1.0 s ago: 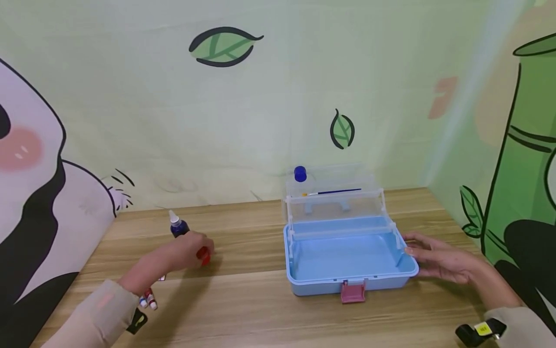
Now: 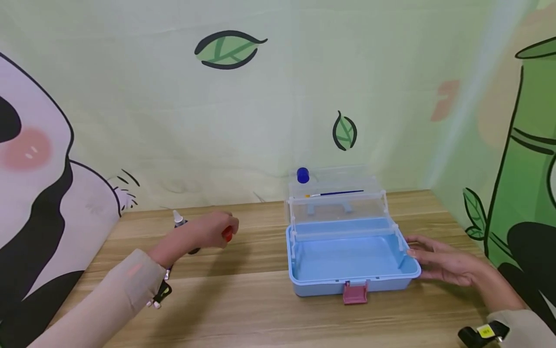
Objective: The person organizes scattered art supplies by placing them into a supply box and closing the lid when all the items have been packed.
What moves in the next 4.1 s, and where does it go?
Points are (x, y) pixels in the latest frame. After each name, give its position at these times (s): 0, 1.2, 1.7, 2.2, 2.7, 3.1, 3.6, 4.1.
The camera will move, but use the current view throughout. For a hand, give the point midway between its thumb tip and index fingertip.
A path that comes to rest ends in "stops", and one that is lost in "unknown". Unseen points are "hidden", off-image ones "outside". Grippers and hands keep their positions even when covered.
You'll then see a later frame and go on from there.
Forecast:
small red paint pot: (228, 234) (226, 200) (255, 191) (267, 179) (284, 170) (285, 168) (293, 169) (296, 171)
left hand: (230, 234) (227, 203) (254, 194) (266, 184) (281, 174) (285, 173) (290, 173) (293, 174)

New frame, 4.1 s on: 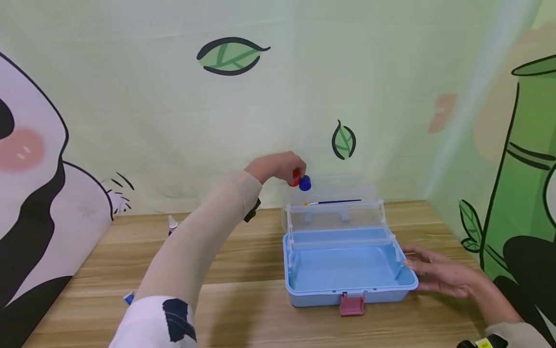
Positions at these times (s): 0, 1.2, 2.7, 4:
left hand: (292, 180) (303, 178) (271, 207) (147, 292)

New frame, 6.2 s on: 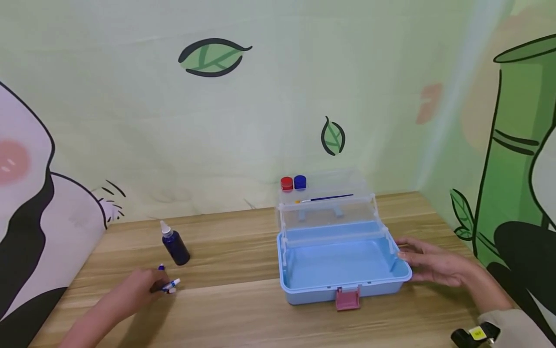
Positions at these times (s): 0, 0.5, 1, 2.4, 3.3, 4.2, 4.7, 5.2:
light blue paint tube: (170, 285) (187, 272) (207, 259) (253, 237) (267, 228) (285, 223) (293, 218) (295, 217)
left hand: (173, 282) (189, 271) (210, 256) (252, 233) (266, 225) (282, 221) (289, 216) (293, 216)

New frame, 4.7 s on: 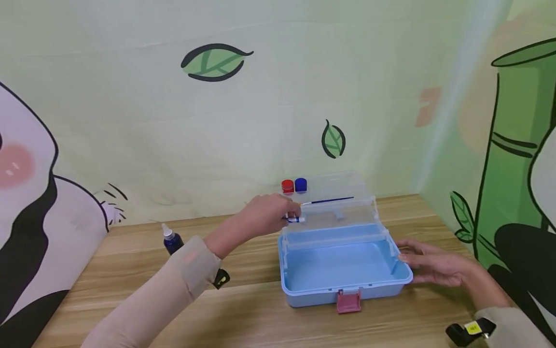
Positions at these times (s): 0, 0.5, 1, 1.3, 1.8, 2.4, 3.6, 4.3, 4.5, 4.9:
light blue paint tube: (295, 219) (295, 218) (300, 218) (304, 217) (313, 215) (318, 213) stops
left hand: (289, 218) (294, 218) (298, 217) (301, 217) (308, 215) (315, 215) (229, 253) (174, 285) stops

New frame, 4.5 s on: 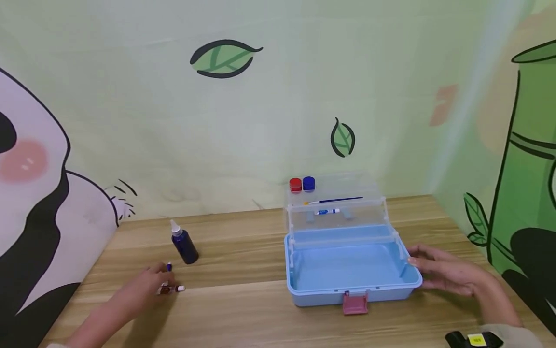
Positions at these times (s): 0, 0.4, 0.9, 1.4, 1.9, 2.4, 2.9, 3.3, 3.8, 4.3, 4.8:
red paint tube: (171, 289) (175, 288) (175, 285) (177, 287) (181, 281) (189, 278) (197, 272) (205, 267) (216, 260) (234, 255) (247, 246)
left hand: (180, 282) (182, 280) (180, 280) (180, 283) (187, 278) (195, 275) (203, 268) (210, 262) (220, 257) (236, 251) (247, 242)

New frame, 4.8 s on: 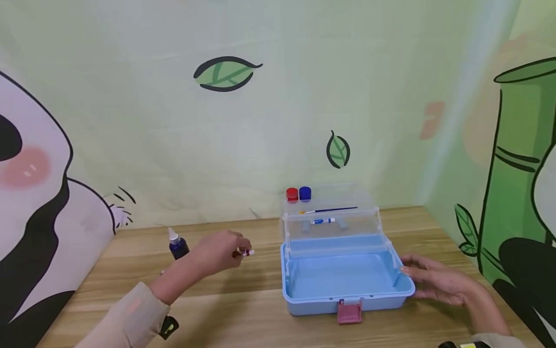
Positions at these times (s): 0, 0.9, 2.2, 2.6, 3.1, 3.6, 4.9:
red paint tube: (244, 253) (261, 245) (301, 218) (318, 219) (320, 228) (323, 229) (319, 242)
left hand: (244, 250) (262, 242) (294, 216) (309, 217) (315, 225) (317, 228) (237, 252)

